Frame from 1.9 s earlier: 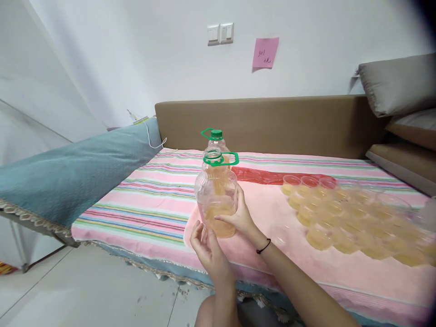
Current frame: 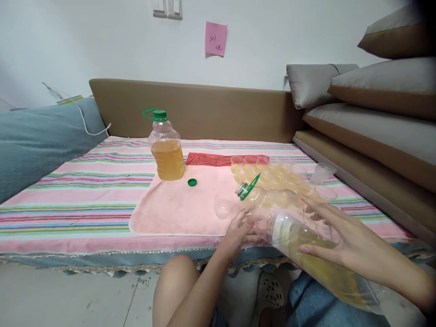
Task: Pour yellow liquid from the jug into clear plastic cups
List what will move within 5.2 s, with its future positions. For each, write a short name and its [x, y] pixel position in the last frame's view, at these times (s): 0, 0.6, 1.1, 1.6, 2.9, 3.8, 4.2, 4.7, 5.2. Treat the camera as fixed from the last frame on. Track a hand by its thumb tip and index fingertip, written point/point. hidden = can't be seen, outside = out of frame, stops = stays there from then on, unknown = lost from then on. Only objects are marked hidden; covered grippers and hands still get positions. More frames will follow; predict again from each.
uncapped clear plastic jug with green handle: [300, 234] [291, 224] [284, 218] [279, 215] [272, 211] stops
right hand: [299, 242]/[298, 197] [297, 238]/[295, 194] [293, 234]/[288, 190] [292, 233]/[283, 186] [289, 226]/[278, 182] stops

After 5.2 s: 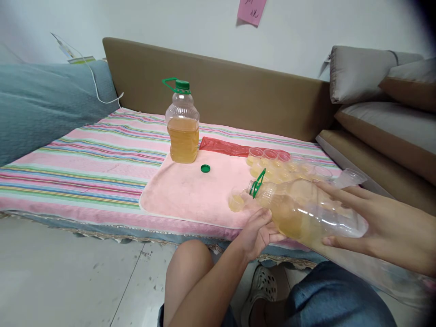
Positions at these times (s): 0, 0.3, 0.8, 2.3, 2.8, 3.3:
uncapped clear plastic jug with green handle: [309, 213] [309, 212] [307, 207] [178, 145] [175, 156] [173, 149]

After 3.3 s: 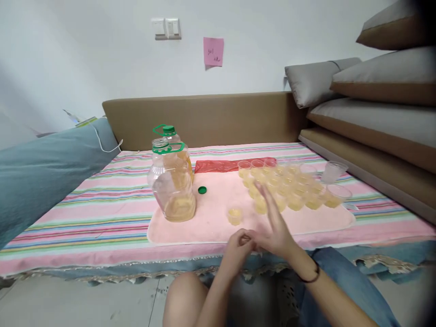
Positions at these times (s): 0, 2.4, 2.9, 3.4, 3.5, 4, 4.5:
clear plastic cup: [235, 215] [225, 169] stops

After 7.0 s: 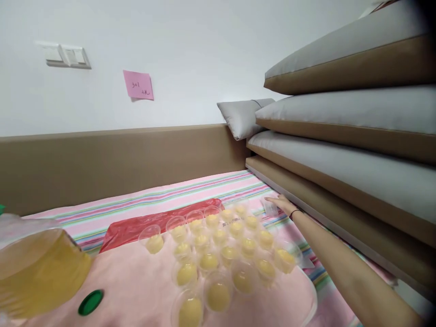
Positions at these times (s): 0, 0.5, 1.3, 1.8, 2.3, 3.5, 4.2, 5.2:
stack of clear plastic cups: hidden [292, 216] [293, 257] stops

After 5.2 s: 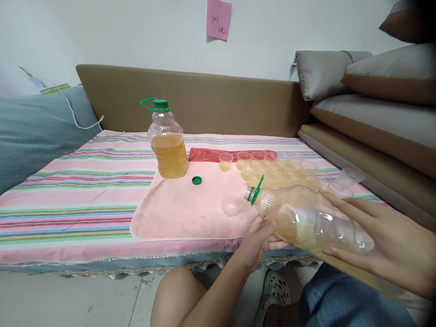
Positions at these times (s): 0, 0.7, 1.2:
uncapped clear plastic jug with green handle: [310, 223] [303, 217] [303, 215]
right hand: [323, 243]/[321, 192] [320, 238]/[313, 187] [317, 236]/[310, 186]

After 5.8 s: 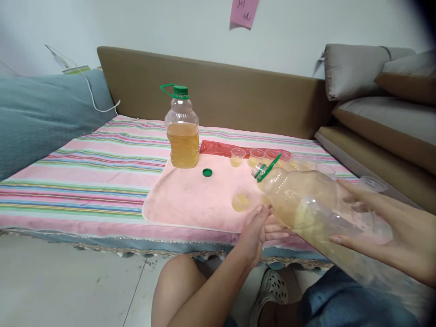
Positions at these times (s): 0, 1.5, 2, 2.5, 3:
uncapped clear plastic jug with green handle: [317, 207] [178, 162] [179, 157] stops
left hand: [266, 204]/[278, 202] [159, 187]/[156, 182] [229, 199]/[232, 198] [239, 201]/[232, 192] [254, 202]/[234, 180]
right hand: [332, 231]/[339, 181] [179, 180]/[201, 151] [272, 216]/[281, 184] [262, 228]/[268, 202] [254, 225]/[260, 200]

